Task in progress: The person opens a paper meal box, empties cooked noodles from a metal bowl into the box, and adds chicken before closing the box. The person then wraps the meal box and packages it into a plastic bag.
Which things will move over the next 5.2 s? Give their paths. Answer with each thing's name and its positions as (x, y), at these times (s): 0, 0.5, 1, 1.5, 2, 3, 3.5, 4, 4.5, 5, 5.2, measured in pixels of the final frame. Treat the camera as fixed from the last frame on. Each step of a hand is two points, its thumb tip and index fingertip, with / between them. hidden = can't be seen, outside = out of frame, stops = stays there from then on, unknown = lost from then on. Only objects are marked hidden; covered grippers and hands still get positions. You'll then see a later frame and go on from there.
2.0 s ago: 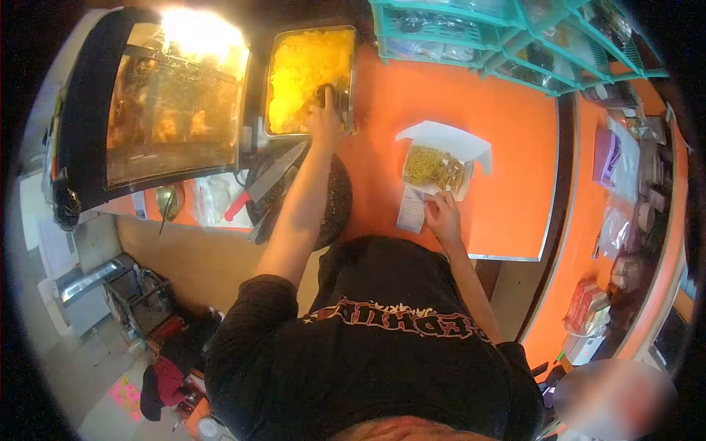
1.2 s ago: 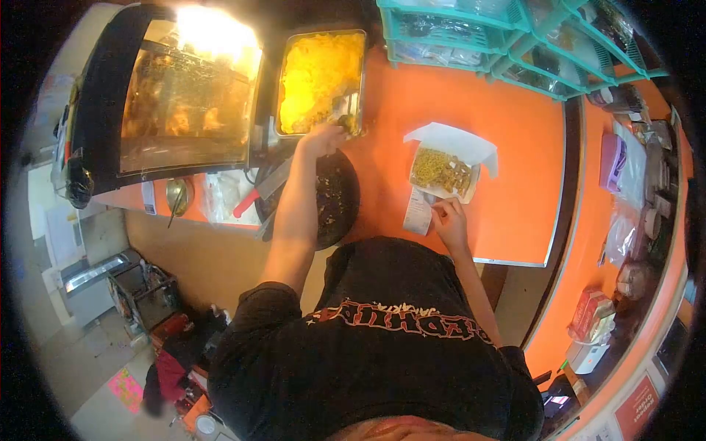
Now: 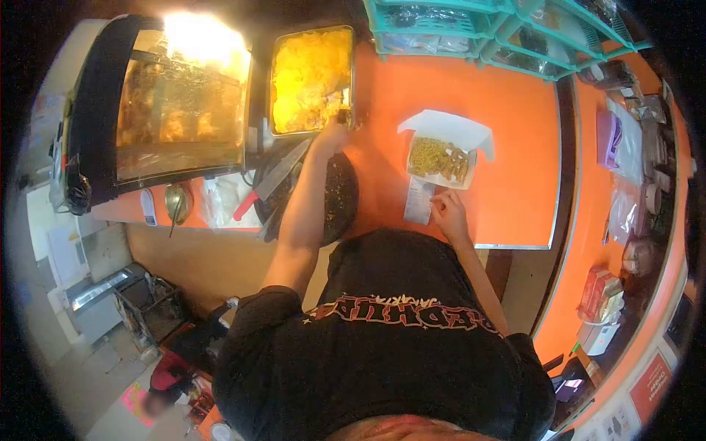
metal serving spoon: (342, 116) (310, 110) (296, 99) (297, 101) (301, 104) (336, 101) (334, 106) (334, 110) (311, 105) (412, 158) (431, 148)
scoop of chicken pieces: hidden hidden hidden hidden hidden hidden hidden (334, 100) (311, 95) (415, 145) (439, 153)
left hand: (350, 124)/(350, 121) (309, 116)/(313, 118) (288, 106)/(286, 116) (290, 110)/(293, 116) (297, 112)/(305, 108) (346, 117)/(333, 101) (345, 122)/(336, 110) (339, 123)/(341, 126) (302, 108)/(305, 113) (405, 163)/(411, 155) (430, 159)/(435, 140)
right hand: (433, 206)/(435, 200) (439, 203)/(441, 198) (436, 200)/(438, 195) (440, 197)/(442, 193) (370, 131)/(371, 124) (426, 197)/(426, 192) (427, 198)/(429, 192) (419, 195)/(421, 190) (453, 189)/(455, 186) (472, 185)/(480, 180) (471, 190)/(479, 185)

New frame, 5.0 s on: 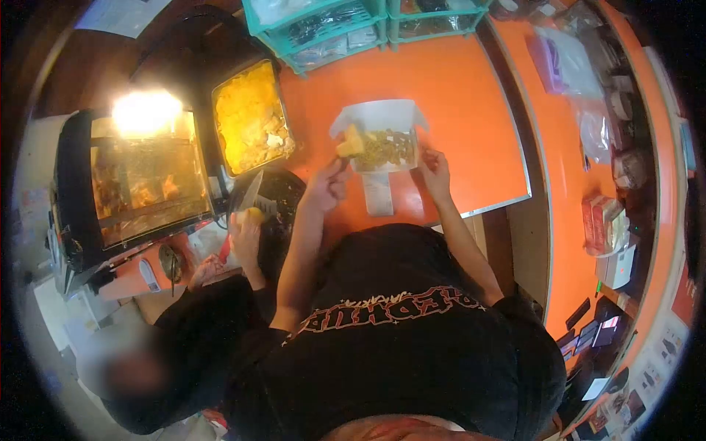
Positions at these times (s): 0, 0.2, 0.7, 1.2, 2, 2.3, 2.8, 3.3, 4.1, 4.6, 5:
metal serving spoon: (345, 155) (365, 140) (361, 135) (272, 129) hidden hidden (280, 141) stops
scoop of chicken pieces: (351, 143) (380, 143) (378, 144) (378, 144) (378, 144) hidden hidden hidden hidden (372, 154) hidden
left hand: (337, 162)/(342, 153) (367, 151)/(365, 132) (362, 150)/(353, 132) (267, 138)/(266, 139) (342, 146)/(335, 140) (348, 152)/(341, 150) (345, 156)/(349, 144) (359, 155)/(359, 152) (362, 159)/(356, 140) (344, 141)/(342, 132) (349, 161)/(342, 148)
right hand: (419, 161)/(426, 153) (420, 166)/(428, 159) (427, 175)/(432, 171) (429, 176)/(431, 172) (426, 137)/(427, 127) (411, 146)/(414, 139) (415, 132)/(406, 136) (406, 138)/(407, 141) (414, 143)/(411, 140) (415, 140)/(416, 135) (409, 147)/(405, 140)

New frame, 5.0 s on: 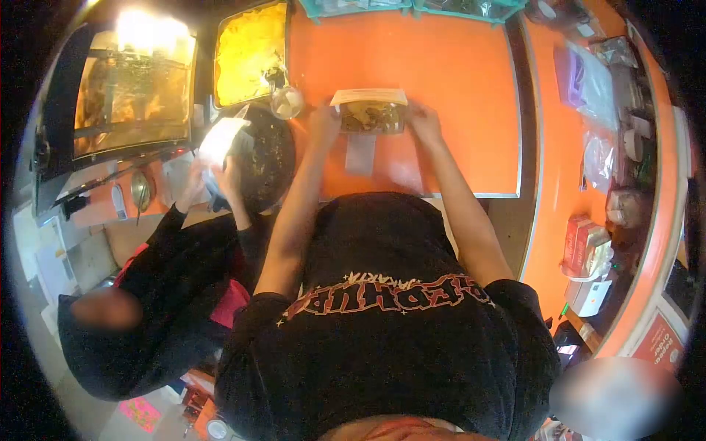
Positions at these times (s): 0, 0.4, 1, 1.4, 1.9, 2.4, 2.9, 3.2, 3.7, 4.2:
white paper meal box: (371, 112) (373, 114) (368, 112) (368, 112) (371, 114) (370, 118) (398, 118) stops
large clear plastic bag: hidden hidden hidden hidden (608, 163) (608, 163) (618, 168) (603, 159) (669, 217) (635, 246)
left hand: (339, 109)/(334, 95) (340, 120)/(343, 103) (346, 121)/(336, 96) (352, 129)/(358, 100) (354, 132)/(363, 108) (358, 134)/(366, 115) (400, 143)/(383, 124) (508, 147)/(503, 129) (626, 182)/(631, 161) (616, 219)/(620, 206)
right hand: (405, 111)/(403, 104) (401, 105)/(397, 108) (389, 120)/(393, 90) (383, 130)/(381, 96) (389, 138)/(379, 101) (379, 143)/(371, 112) (615, 163)/(619, 162) (617, 166)/(618, 165) (667, 207)/(670, 206) (646, 259)/(648, 261)

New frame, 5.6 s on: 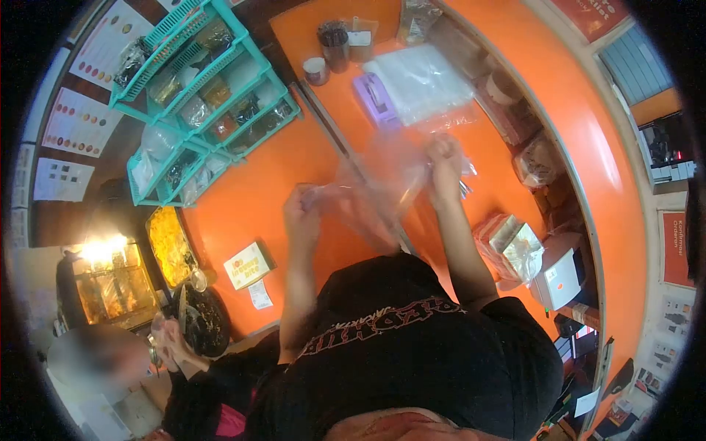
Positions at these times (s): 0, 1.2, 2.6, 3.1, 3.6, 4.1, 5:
large clear plastic bag: (375, 185) (372, 239) (314, 222) (291, 232) (237, 227) (290, 250) (309, 262)
left hand: (321, 194)/(320, 190) (291, 218)/(271, 214) (277, 241)/(269, 245) (254, 244)/(252, 240) (220, 275)/(204, 261) (257, 303)/(241, 295) (284, 274)/(289, 263)
right hand: (425, 145)/(430, 136) (349, 232)/(355, 219) (347, 183)/(344, 177) (325, 200)/(312, 183) (292, 176)/(280, 152) (354, 226)/(350, 203) (322, 217)/(316, 209)

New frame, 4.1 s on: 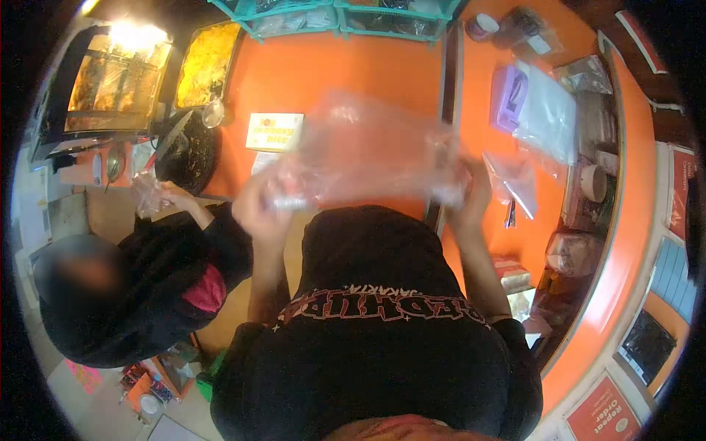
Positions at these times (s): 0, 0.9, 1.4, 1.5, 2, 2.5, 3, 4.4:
white paper meal box: (275, 132) (275, 132) (275, 132) (275, 132) (275, 132) (279, 123) (368, 148) (369, 143)
large clear plastic bag: (370, 154) (355, 175) (347, 164) (349, 163) (364, 159) (369, 162) (366, 161) (362, 140)
left hand: (291, 184)/(283, 164) (321, 167)/(331, 159) (342, 157)/(336, 146) (360, 164)/(359, 153) (338, 161)/(341, 136) (287, 138)/(300, 105) (382, 165)/(396, 128) (300, 135)/(288, 126)
right hand: (438, 181)/(448, 159) (405, 146)/(404, 134) (372, 164)/(370, 155) (372, 162)/(370, 152) (384, 161)/(378, 142) (409, 160)/(434, 149) (407, 159)/(410, 157) (426, 138)/(432, 135)

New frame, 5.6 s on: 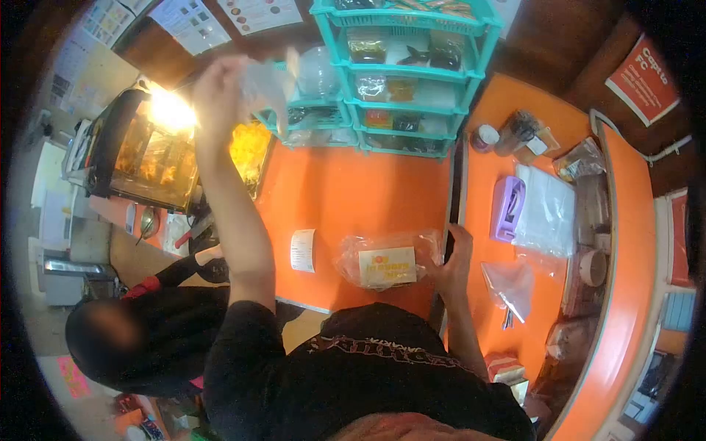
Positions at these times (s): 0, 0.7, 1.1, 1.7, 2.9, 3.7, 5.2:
large clear plastic bag: (386, 259) (386, 259) (386, 259) (389, 265) (398, 257) (397, 269) (384, 274)
small clear plastic bag: (268, 90) (364, 253) (364, 233) (306, 219) stops
wrapped chopsticks: hidden hidden hidden hidden (547, 110) (428, 234) hidden
left hand: (244, 68)/(248, 66) (354, 215)/(351, 217) (351, 213)/(356, 207) (387, 272)/(388, 262) (379, 268)/(379, 257) (383, 238)/(382, 232) (387, 267)/(389, 251)
right hand: (423, 250)/(445, 225) (388, 247)/(389, 231) (406, 231)/(406, 237) (400, 258)/(402, 247) (554, 97)/(559, 99) (456, 232)/(463, 224) (382, 282)/(384, 268)

